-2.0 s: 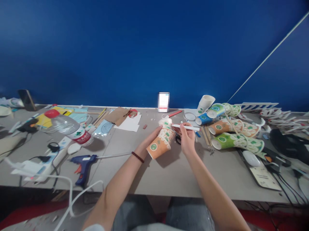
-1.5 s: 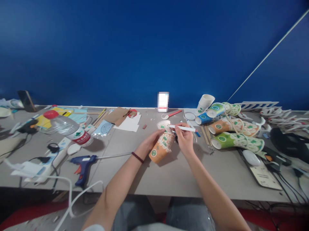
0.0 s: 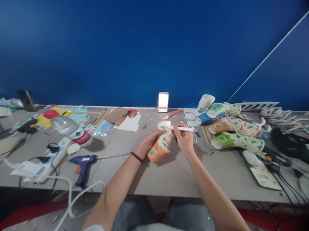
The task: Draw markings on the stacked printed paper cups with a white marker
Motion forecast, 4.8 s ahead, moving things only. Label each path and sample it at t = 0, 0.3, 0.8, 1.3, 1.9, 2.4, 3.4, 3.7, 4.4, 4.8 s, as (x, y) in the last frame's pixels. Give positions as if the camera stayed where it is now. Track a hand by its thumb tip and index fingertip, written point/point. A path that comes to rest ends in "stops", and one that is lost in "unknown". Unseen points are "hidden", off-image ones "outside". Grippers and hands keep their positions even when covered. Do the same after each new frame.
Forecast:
right hand: (175, 127)/(175, 128) (175, 127)/(175, 128) (177, 126)/(176, 127) (177, 126)/(178, 127) (178, 126)/(179, 127) (181, 125)/(182, 127) (177, 126)/(177, 127) stops

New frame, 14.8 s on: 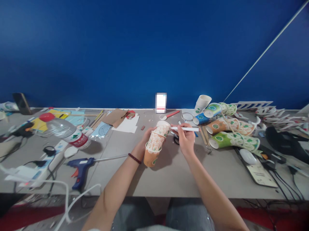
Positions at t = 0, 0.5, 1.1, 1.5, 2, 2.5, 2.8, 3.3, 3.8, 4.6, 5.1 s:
stack of orange leaf-printed paper cups: (155, 145) (155, 145) (155, 142) (157, 143) (158, 144) (163, 146) stops
left hand: (157, 128)/(165, 132) (156, 127)/(165, 132) (156, 127)/(165, 130) (155, 129)/(165, 129) (155, 124)/(164, 131) (159, 128)/(166, 130) (162, 129)/(166, 131) stops
right hand: (178, 125)/(180, 128) (177, 126)/(178, 128) (180, 125)/(181, 127) (179, 124)/(179, 126) (179, 125)/(178, 126) (176, 126)/(176, 126) (174, 127)/(174, 128) (173, 129)/(172, 128) (173, 129)/(172, 128) (175, 128)/(174, 128) (176, 127)/(175, 128)

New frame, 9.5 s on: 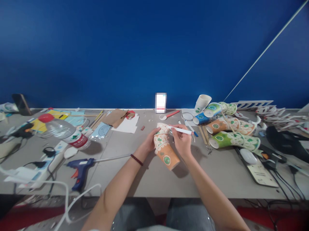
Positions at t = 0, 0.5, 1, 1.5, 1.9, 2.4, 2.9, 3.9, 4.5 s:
stack of orange leaf-printed paper cups: (164, 148) (164, 148) (164, 148) (163, 147) (163, 147) (164, 147) (164, 147) hidden (158, 143)

